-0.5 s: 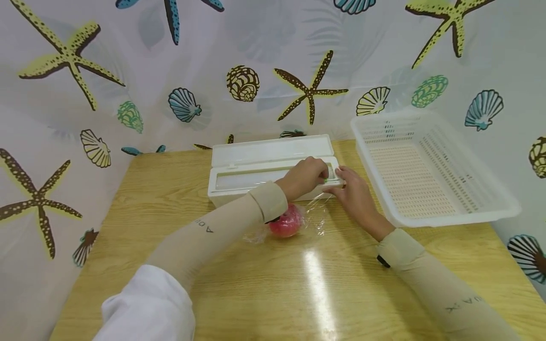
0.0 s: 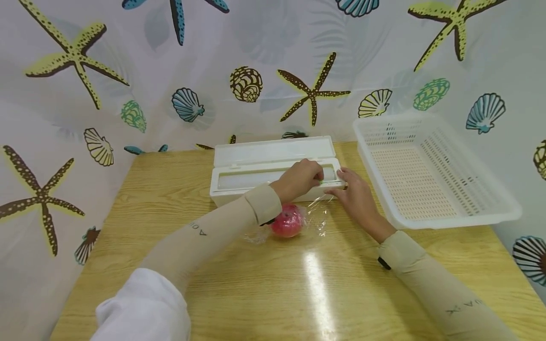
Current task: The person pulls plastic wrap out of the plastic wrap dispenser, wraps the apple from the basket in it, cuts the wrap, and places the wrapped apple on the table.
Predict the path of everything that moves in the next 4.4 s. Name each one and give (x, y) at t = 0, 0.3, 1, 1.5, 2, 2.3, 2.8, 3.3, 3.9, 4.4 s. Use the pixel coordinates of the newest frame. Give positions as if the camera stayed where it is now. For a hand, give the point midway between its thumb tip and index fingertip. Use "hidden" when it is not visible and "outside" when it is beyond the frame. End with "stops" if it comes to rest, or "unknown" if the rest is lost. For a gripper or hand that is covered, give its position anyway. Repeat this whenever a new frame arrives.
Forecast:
green slide cutter: hidden hidden hidden hidden hidden (263, 187) (248, 188) (246, 189) (239, 189) (226, 190)
left hand: (321, 182) (316, 182) (294, 185) (284, 187) (278, 187) (265, 188) (251, 189) (249, 189) (243, 190) (229, 191)

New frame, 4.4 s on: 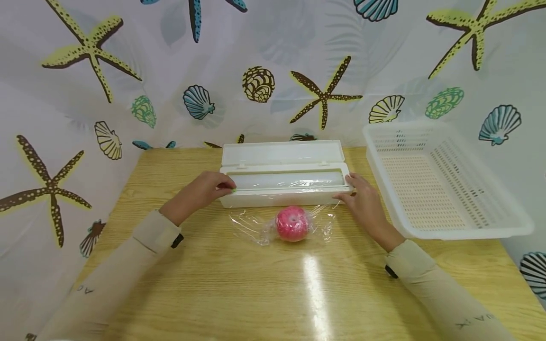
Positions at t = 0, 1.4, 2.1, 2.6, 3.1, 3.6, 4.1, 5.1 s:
left hand: (237, 190) (230, 191) (249, 192) (253, 205) (258, 216) (254, 215) (251, 218) (255, 216)
right hand: (338, 185) (339, 186) (336, 193) (336, 202) (340, 202) (339, 204) (335, 219) (317, 240)

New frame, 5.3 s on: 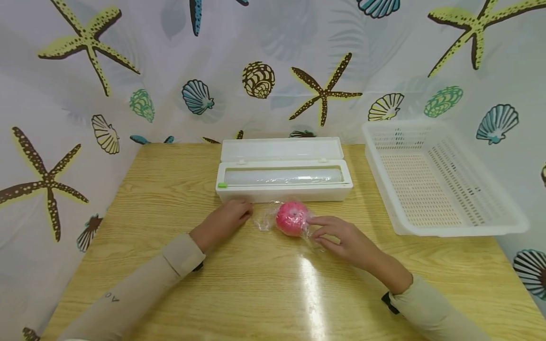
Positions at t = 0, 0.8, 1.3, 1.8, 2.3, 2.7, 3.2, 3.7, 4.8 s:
red apple: (292, 219) (292, 219) (292, 219) (292, 219) (292, 218) (293, 219) (294, 219) (295, 216) (307, 210)
sheet of clear plastic wrap: (288, 219) (286, 220) (287, 220) (290, 220) (293, 220) (295, 221) (295, 221) (296, 219) (304, 213)
left hand: (254, 214) (255, 222) (257, 222) (272, 211) (288, 214) (294, 214) (294, 218) (296, 214) (307, 209)
right hand: (315, 238) (313, 241) (314, 228) (312, 206) (306, 211) (299, 214) (299, 216) (301, 212) (305, 199)

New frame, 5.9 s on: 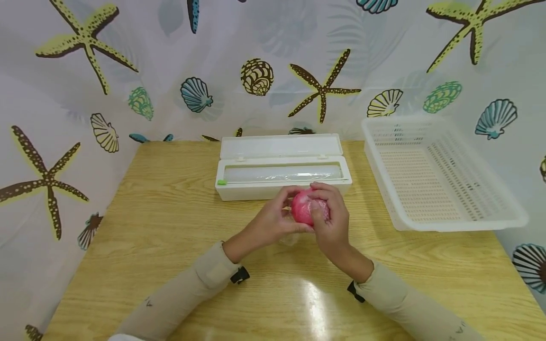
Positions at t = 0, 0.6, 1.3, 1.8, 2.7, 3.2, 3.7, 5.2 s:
red apple: (309, 207) (305, 205) (313, 204) (308, 203) (300, 210) (294, 217) stops
sheet of clear plastic wrap: (307, 210) (305, 205) (308, 202) (306, 202) (300, 210) (294, 217) stops
left hand: (310, 208) (304, 204) (288, 189) (288, 185) (293, 191) (287, 201) (286, 203) (295, 198)
right hand: (312, 199) (306, 204) (320, 201) (313, 201) (308, 199) (306, 205) (305, 209) (299, 199)

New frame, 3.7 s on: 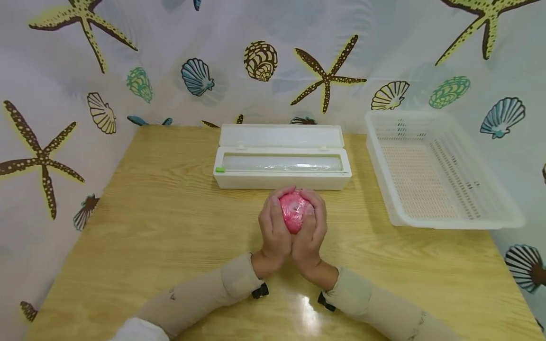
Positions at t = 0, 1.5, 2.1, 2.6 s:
right hand: (305, 201) (299, 190) stops

